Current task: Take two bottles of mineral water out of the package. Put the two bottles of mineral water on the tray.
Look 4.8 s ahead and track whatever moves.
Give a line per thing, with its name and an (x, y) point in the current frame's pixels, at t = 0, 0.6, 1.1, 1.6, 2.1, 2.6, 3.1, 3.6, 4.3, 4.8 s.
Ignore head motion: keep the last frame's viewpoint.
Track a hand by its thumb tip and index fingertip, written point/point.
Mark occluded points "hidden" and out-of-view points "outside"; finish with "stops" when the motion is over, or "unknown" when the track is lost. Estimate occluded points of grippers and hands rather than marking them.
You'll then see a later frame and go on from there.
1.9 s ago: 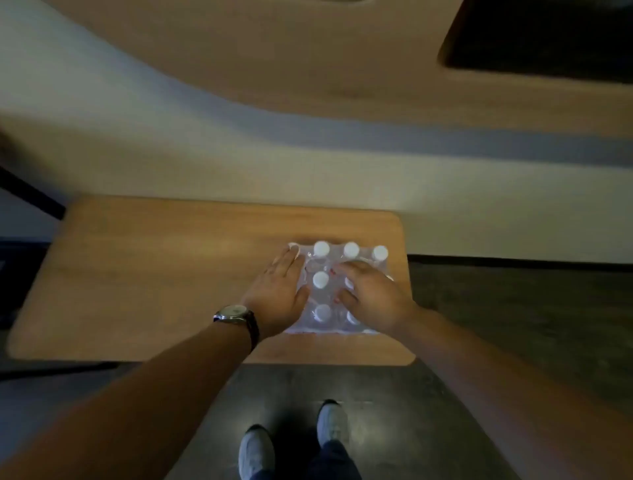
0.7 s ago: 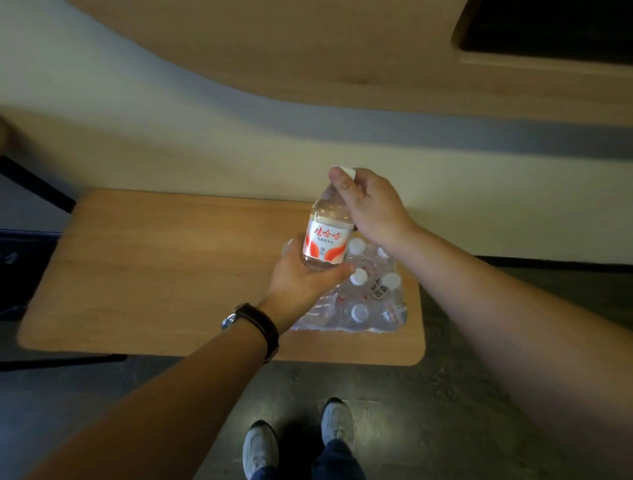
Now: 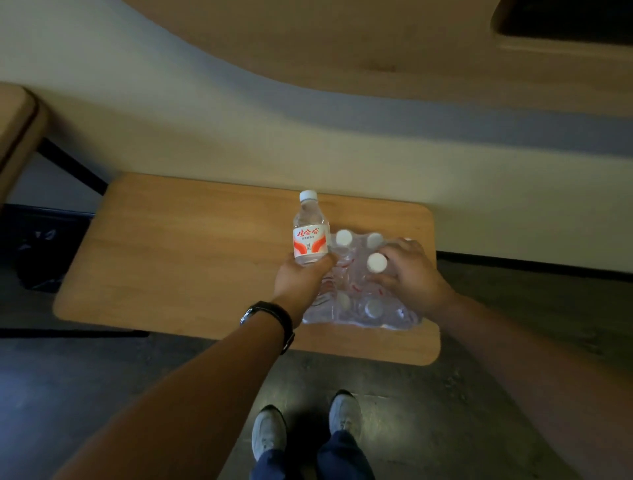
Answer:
red-label water bottle: (313, 251) (150, 269) hidden hidden hidden outside outside outside outside outside
red-label water bottle: (370, 278) (251, 232) outside hidden outside outside outside outside outside outside
left hand: (336, 259)/(321, 259) (182, 256)/(186, 258) unknown
right hand: (370, 276)/(375, 260) (195, 101)/(220, 164) unknown

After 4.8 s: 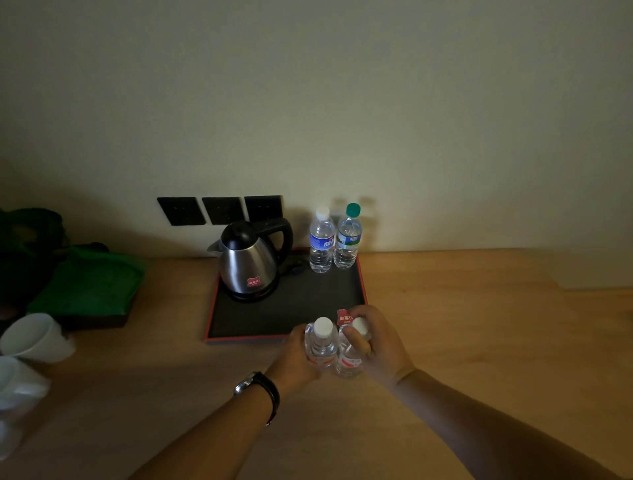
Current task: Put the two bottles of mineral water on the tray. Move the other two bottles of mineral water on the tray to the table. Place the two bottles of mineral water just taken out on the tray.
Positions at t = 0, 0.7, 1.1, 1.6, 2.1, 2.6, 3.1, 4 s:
blue-label water bottle with white cap: (321, 241) (322, 243) (322, 246) (345, 243) (465, 285) (513, 326) (533, 317) (533, 317)
water bottle with green cap: (348, 238) (346, 238) (346, 243) (370, 248) (494, 299) (544, 342) (561, 340) (561, 340)
left hand: (334, 367)/(320, 330) (324, 233)/(320, 210) (330, 220)/(324, 213) (361, 214)/(360, 207) (499, 263)/(500, 252) (563, 311)/(565, 296) (500, 283)/(498, 267) (328, 349)/(328, 320)
right hand: (345, 327)/(349, 317) (348, 234)/(349, 228) (345, 223)/(352, 208) (381, 219)/(390, 211) (523, 271)/(538, 265) (592, 320)/(606, 315) (505, 289)/(511, 271) (347, 350)/(349, 320)

